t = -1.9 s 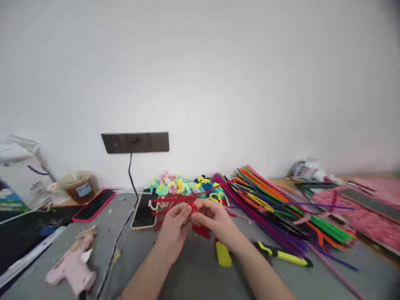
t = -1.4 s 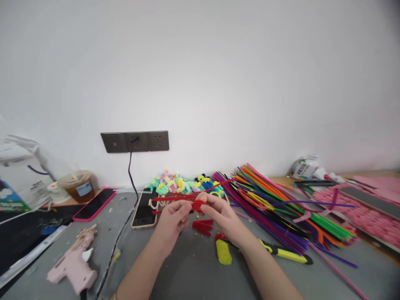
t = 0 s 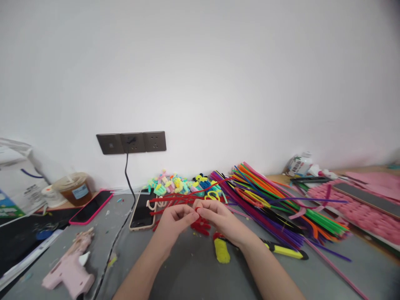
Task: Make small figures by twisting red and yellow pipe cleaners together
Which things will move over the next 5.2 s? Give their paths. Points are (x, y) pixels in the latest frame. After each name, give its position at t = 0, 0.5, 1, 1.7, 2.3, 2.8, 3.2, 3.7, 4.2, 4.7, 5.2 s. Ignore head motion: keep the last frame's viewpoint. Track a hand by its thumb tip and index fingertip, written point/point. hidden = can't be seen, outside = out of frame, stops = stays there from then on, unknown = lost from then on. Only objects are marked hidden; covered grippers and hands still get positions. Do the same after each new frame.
small red pipe cleaner coil: (199, 212) (192, 206) (196, 211) (192, 210) (191, 206) (197, 213) (197, 216) (193, 211) stops
left hand: (200, 212)/(194, 221) (190, 204)/(186, 216) (197, 212)/(193, 214) (190, 204)/(188, 216) (184, 201)/(186, 213) (192, 208)/(191, 219) (198, 214)/(194, 219) (193, 210)/(187, 216) (190, 206)/(187, 215) (195, 213)/(190, 222) (194, 210)/(189, 219)
right hand: (197, 208)/(201, 219) (193, 208)/(194, 212) (197, 209)/(194, 213) (195, 214)/(196, 216) (194, 206)/(193, 211) (197, 205)/(198, 217) (195, 205)/(199, 213) (196, 205)/(199, 210) (195, 206)/(197, 210) (196, 206)/(198, 208) (196, 205)/(196, 205)

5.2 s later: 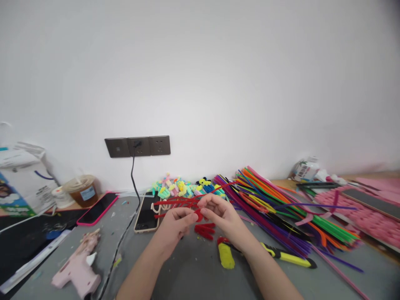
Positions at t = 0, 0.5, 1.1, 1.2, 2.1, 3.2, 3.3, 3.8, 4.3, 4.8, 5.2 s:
small red pipe cleaner coil: (199, 215) (197, 213) (197, 212) (197, 212) (197, 209) (199, 214) (199, 214) (200, 206) (204, 211) (205, 215) (200, 210)
left hand: (198, 213)/(193, 222) (194, 209)/(186, 222) (194, 208)/(190, 220) (194, 208)/(191, 218) (192, 205)/(189, 220) (197, 209)/(189, 225) (197, 208)/(189, 226) (200, 209)/(200, 213) (205, 218)/(203, 221) (204, 218)/(202, 226) (195, 208)/(193, 219)
right hand: (201, 208)/(200, 208) (200, 214)/(203, 215) (198, 220)/(200, 218) (198, 221)/(199, 219) (199, 216)/(201, 217) (199, 220)/(197, 212) (199, 220)/(198, 212) (200, 211)/(199, 206) (203, 218)/(204, 212) (202, 225)/(205, 215) (202, 215)/(200, 204)

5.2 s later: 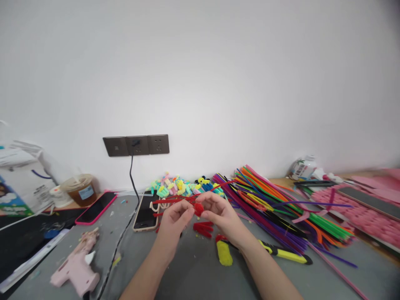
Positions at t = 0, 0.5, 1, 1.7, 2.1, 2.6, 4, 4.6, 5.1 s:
right hand: (201, 214)/(199, 203) (197, 214)/(196, 206) (195, 211)/(195, 204) (197, 209)/(194, 205) (194, 212)/(190, 206) (197, 210)/(194, 206) (198, 211)/(198, 210) stops

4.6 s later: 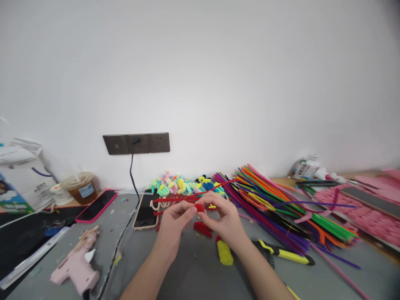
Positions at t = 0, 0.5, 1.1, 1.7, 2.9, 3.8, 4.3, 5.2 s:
small red pipe cleaner coil: (199, 208) (199, 207) (197, 206) (200, 203) (192, 202) (195, 202) (193, 208) (195, 207)
left hand: (196, 207)/(196, 213) (196, 207)/(197, 212) (195, 204)/(194, 213) (192, 201)/(195, 206) (185, 202)/(187, 201) (196, 207)/(194, 203) (189, 209)/(190, 207) (192, 208)/(194, 207)
right hand: (199, 210)/(199, 211) (201, 210)/(199, 211) (199, 209)/(194, 205) (200, 206)/(199, 194) (198, 210)/(192, 199) (200, 205)/(195, 202) (194, 212)/(190, 204) (196, 210)/(194, 205)

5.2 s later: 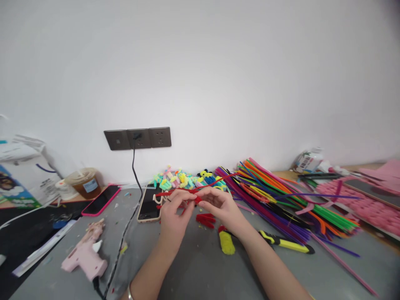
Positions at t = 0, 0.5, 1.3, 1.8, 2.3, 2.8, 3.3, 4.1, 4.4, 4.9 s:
small red pipe cleaner coil: (197, 200) (201, 195) (200, 200) (197, 199) (198, 198) (198, 200) (198, 200) (211, 188) (228, 211) (231, 219)
black and yellow pliers: (265, 240) (265, 240) (265, 240) (265, 240) (265, 240) (265, 240) (265, 240) (265, 240) (265, 240) (265, 257)
left hand: (194, 201)/(196, 200) (196, 197)/(195, 199) (199, 200)/(198, 206) (195, 197)/(199, 196) (196, 198)/(196, 199) (197, 201)/(198, 198) (198, 202)/(199, 199) (213, 212)/(209, 219) (234, 251)/(215, 236) (230, 248)/(221, 232)
right hand: (199, 202)/(196, 198) (201, 199)/(198, 192) (199, 203)/(197, 200) (199, 204)/(197, 195) (199, 200)/(198, 198) (199, 203)/(198, 201) (198, 204)/(197, 200) (210, 190)/(208, 185) (231, 215)/(226, 214) (268, 265)/(279, 269)

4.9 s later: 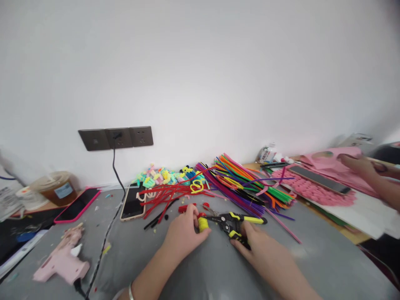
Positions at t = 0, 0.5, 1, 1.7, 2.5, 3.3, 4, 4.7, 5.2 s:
small red pipe cleaner coil: (206, 206) (206, 206) (206, 206) (206, 206) (206, 203) (188, 183) (188, 185) (190, 184) (185, 191)
yellow pipe cleaner figure with red top: (202, 223) (204, 214) (203, 220) (195, 212) (189, 207) (183, 197) (180, 200) (182, 199) (184, 204)
black and yellow pliers: (231, 230) (235, 230) (241, 231) (235, 217) hidden hidden hidden hidden hidden
left hand: (206, 230)/(199, 219) (207, 220)/(205, 217) (212, 221)/(208, 218) (203, 220)/(196, 213) (191, 207)/(186, 196) (184, 195)/(182, 189) (185, 195)/(186, 204) (185, 197)/(185, 195) (189, 204)/(188, 200)
right hand: (236, 239)/(243, 240) (236, 240)/(244, 246) (238, 243)/(246, 247) (235, 222)/(240, 226) (207, 208)/(202, 204) (190, 182)/(189, 181) (190, 183)/(189, 180) (192, 184)/(189, 180) (186, 190)/(181, 189)

